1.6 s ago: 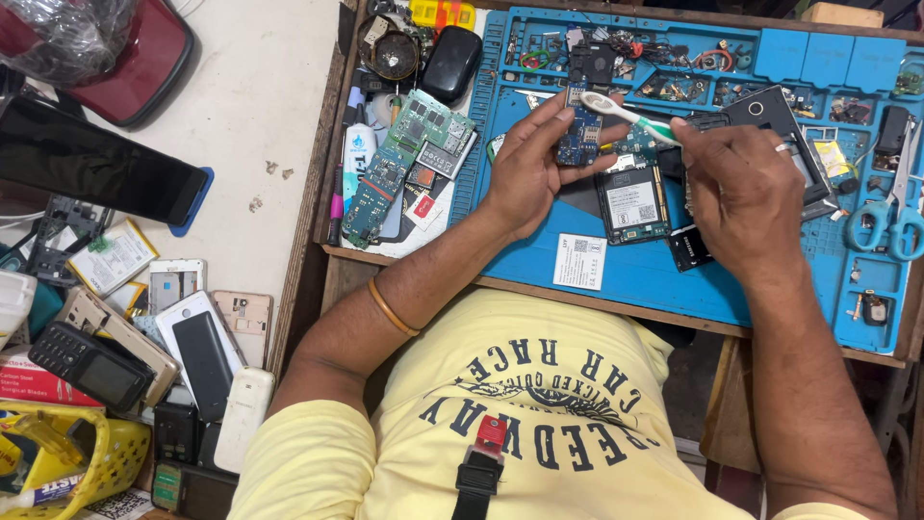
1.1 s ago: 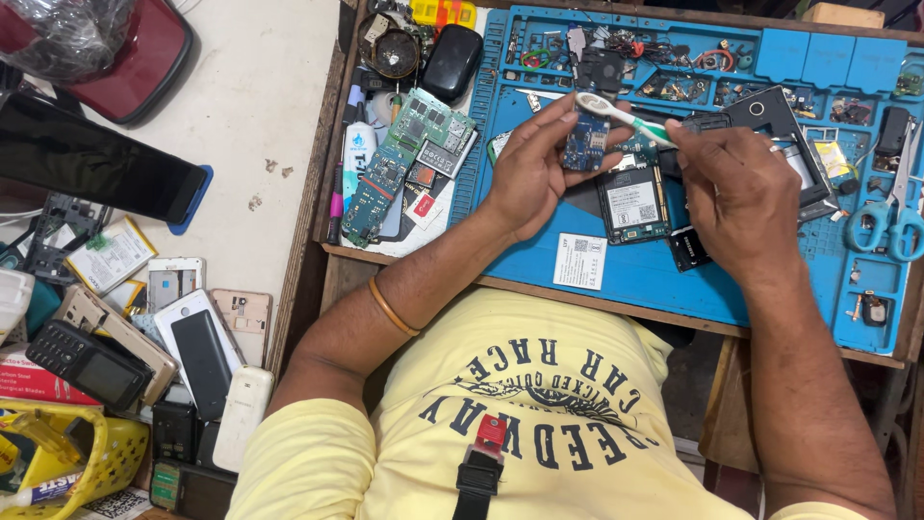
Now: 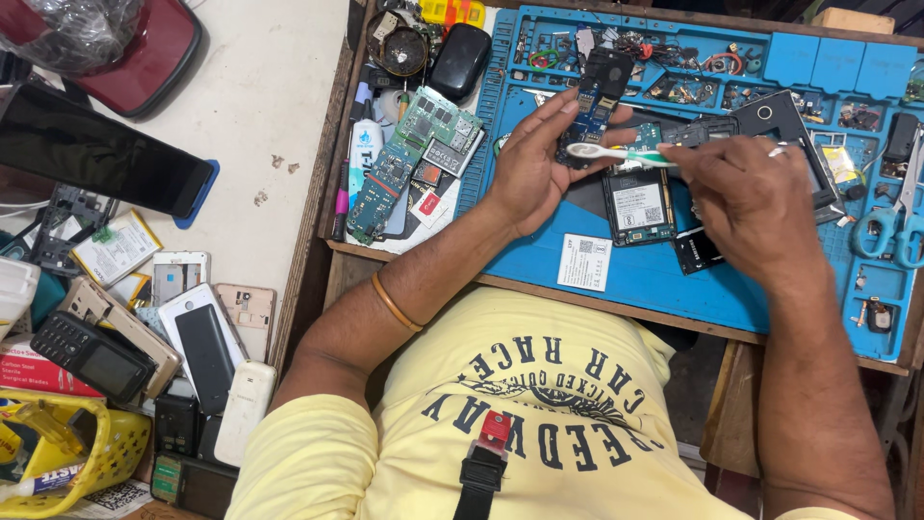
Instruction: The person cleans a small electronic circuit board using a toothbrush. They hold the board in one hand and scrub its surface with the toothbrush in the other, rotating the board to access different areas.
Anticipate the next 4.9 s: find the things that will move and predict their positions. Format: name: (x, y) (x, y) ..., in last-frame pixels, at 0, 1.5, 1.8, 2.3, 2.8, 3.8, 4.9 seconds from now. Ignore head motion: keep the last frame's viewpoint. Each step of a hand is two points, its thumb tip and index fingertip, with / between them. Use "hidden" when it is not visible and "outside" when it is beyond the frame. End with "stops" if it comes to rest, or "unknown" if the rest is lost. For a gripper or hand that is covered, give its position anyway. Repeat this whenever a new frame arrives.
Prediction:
blue circuit board with black speaker end: (595, 107) (609, 113) (615, 122) (618, 122) (640, 171) (628, 158) (623, 154)
green and white toothbrush: (653, 157) (677, 133) (663, 133) (791, 84) (722, 113) (668, 142) (658, 157)
left hand: (567, 106)/(602, 87) (599, 131)/(622, 88) (607, 135)/(631, 104) (609, 133)/(625, 116) (634, 182)/(630, 159) (625, 173)/(625, 101) (607, 145)/(609, 82)
right hand: (694, 180)/(670, 159) (717, 151)/(697, 128) (697, 154)/(683, 132) (769, 147)/(794, 112) (685, 169)/(685, 151) (666, 180)/(659, 192) (660, 184)/(641, 186)

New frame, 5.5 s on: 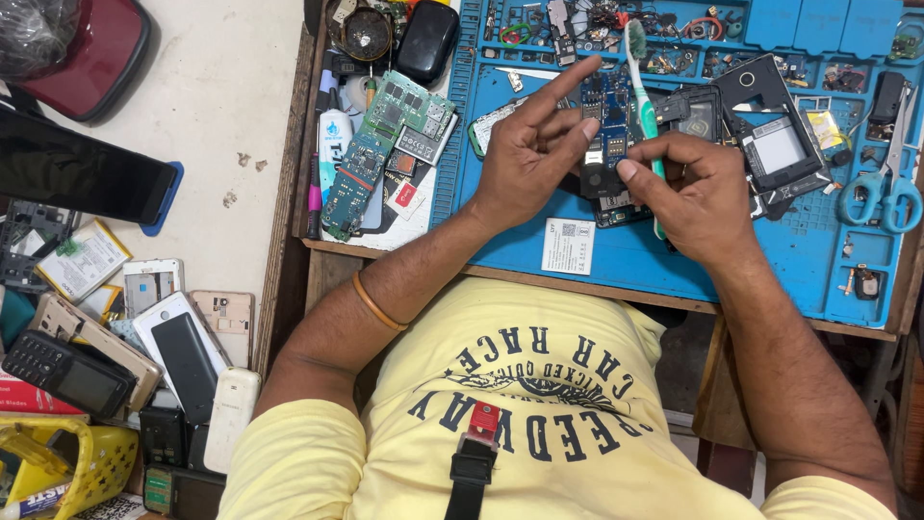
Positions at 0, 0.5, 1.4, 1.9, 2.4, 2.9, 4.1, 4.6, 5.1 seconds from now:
blue circuit board with black speaker end: (605, 133) (610, 133) (606, 137) (607, 137) (605, 140) (605, 143) (659, 126) (658, 112) (655, 110)
green and white toothbrush: (647, 118) (652, 115) (642, 124) (643, 124) (642, 127) (642, 128) (725, 84) (706, 92) (695, 95)
left hand: (592, 132)/(587, 67) (590, 134)/(588, 58) (583, 126)/(595, 65) (586, 126)/(594, 62) (577, 115)/(593, 73) (576, 116)/(593, 76) (591, 131)/(600, 126) (580, 116)/(589, 121) (577, 113)/(588, 119)
right hand: (628, 169)/(626, 163) (635, 159)/(635, 164) (627, 170)/(627, 171) (629, 168)/(629, 169) (629, 169)/(628, 168) (630, 171)/(629, 173) (714, 113)/(703, 137) (710, 116)/(687, 140) (711, 118)/(689, 127)

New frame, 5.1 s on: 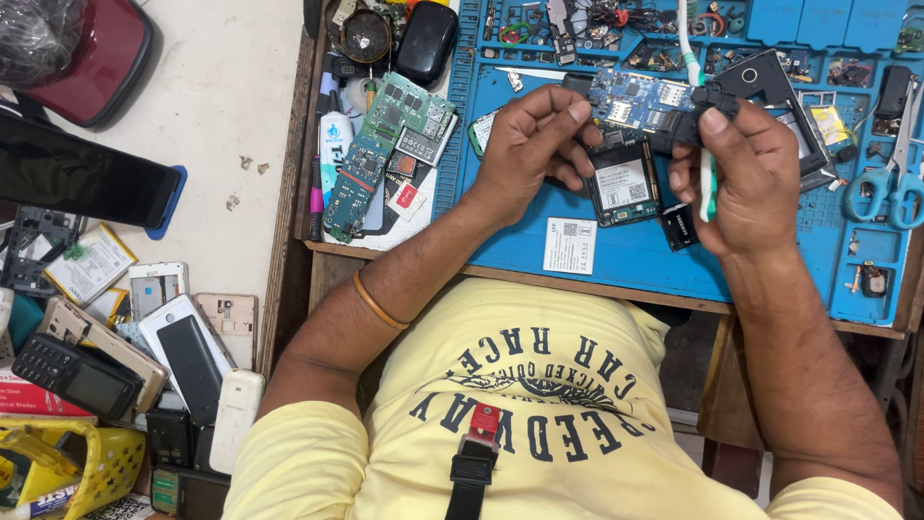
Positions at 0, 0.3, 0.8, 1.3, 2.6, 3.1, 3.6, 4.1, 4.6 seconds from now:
blue circuit board with black speaker end: (657, 105) (654, 110) (670, 140) (670, 117) (673, 123) (641, 152) (638, 148) (634, 147) (627, 133)
green and white toothbrush: (697, 90) (697, 90) (712, 87) (694, 91) (698, 96) (668, 106) (668, 111) stops
left hand: (577, 109)/(589, 115) (581, 121)/(588, 69) (613, 187)/(612, 145) (613, 176)/(603, 133) (624, 193)/(612, 158) (613, 164)/(614, 129) (609, 165)/(610, 109) (610, 169)/(611, 93) (602, 151)/(595, 80)
right hand: (714, 113)/(691, 122) (705, 118)/(686, 141) (763, 96)/(710, 131) (709, 117)/(689, 139) (721, 115)/(686, 141) (685, 128)/(661, 166) (665, 140)/(657, 149) (665, 139)/(650, 151) (660, 144)/(646, 148)

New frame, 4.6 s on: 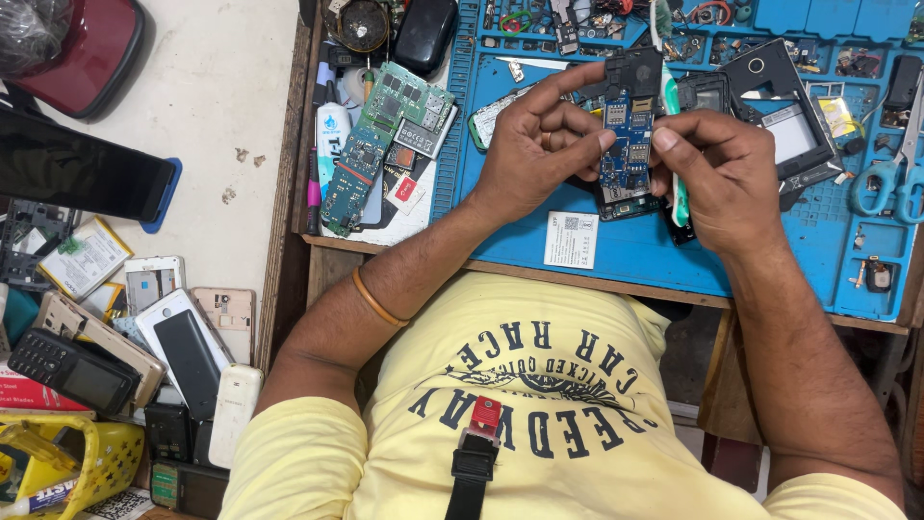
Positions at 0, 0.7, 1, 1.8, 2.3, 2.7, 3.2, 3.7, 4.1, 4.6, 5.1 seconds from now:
blue circuit board with black speaker end: (630, 124) (637, 147) (637, 147) (638, 144) (632, 133) (630, 134) (635, 145) (617, 105) (614, 102) stops
left hand: (604, 143)/(597, 69) (616, 168)/(618, 93) (616, 169)/(618, 96) (616, 169)/(614, 94) (613, 155)/(609, 88) (612, 155)/(608, 88) (613, 163)/(614, 96) (595, 127)/(586, 62) (593, 123)/(584, 59) (595, 128)/(582, 58) (589, 119)/(578, 55)
right hand: (663, 135)/(649, 139) (650, 148)/(650, 142) (649, 153)/(649, 139) (650, 150)/(645, 145) (648, 149)/(646, 130) (644, 152)/(643, 129) (664, 131)/(651, 140) (655, 141)/(644, 137) (650, 144)/(644, 139) (647, 149)/(642, 139) (644, 150)/(648, 138)

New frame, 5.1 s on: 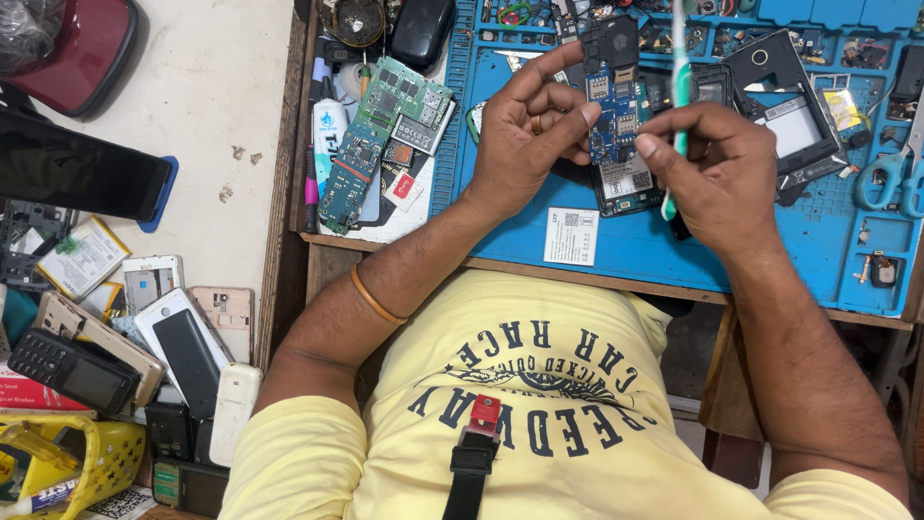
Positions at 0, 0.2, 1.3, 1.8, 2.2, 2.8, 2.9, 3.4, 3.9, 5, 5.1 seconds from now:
blue circuit board with black speaker end: (612, 90) (611, 91) (612, 104) (606, 92) (574, 77) (595, 62) (589, 56) (579, 50) (567, 52) (564, 55) (569, 47)
green and white toothbrush: (681, 90) (696, 84) (666, 103) (668, 96) (649, 112) (633, 109) (639, 105) (609, 119) (618, 125) (610, 119) (622, 104)
left hand: (589, 113)/(579, 47) (588, 113)/(579, 47) (588, 114)/(592, 63) (581, 102)/(591, 78) (551, 82)/(555, 86) (536, 76)/(577, 48) (532, 73)/(569, 42) (527, 62)/(568, 29) (522, 63)/(560, 29) (522, 65)/(554, 38) (522, 65)/(552, 40)
right hand: (646, 144)/(650, 132) (643, 144)/(652, 132) (621, 161)/(628, 142) (632, 151)/(631, 138) (656, 144)/(676, 88) (647, 129)/(645, 99) (652, 125)/(651, 99) (628, 144)/(618, 108) (636, 151)/(619, 114) (637, 149)/(622, 110) (647, 139)/(634, 101)

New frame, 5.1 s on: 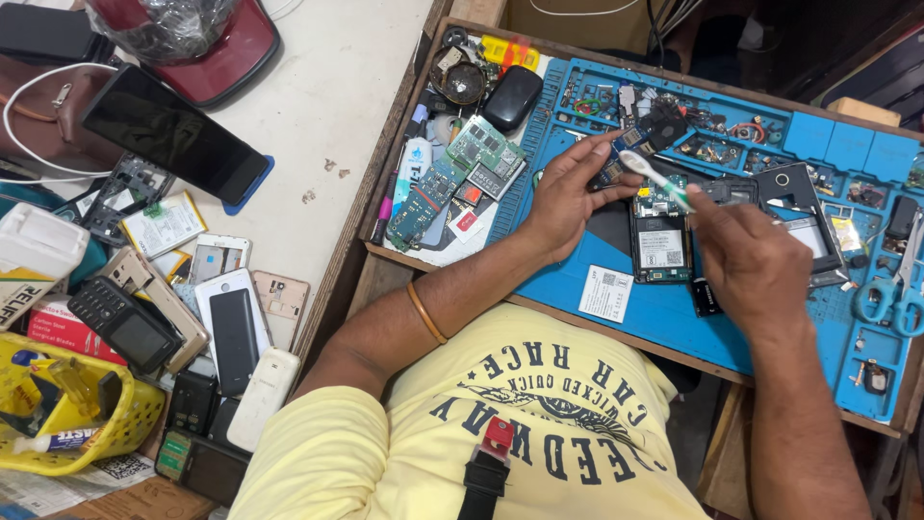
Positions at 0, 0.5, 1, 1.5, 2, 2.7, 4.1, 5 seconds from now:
blue circuit board with black speaker end: (638, 144) (633, 153) (636, 158) (624, 143) (619, 142) (618, 152) (615, 165) (618, 166)
green and white toothbrush: (676, 194) (672, 209) (709, 187) (677, 203) (680, 194) (688, 190) (684, 200) (683, 197)
left hand: (599, 150)/(624, 137) (603, 150)/(628, 140) (628, 171)/(636, 149) (612, 151)/(609, 164) (608, 149)/(603, 164) (614, 160)/(619, 127) (609, 146)/(632, 159) (607, 148)/(632, 170)
right hand: (693, 224)/(687, 193) (682, 235)/(677, 199) (715, 211)/(720, 177) (695, 230)/(692, 197) (693, 225)/(693, 189) stops

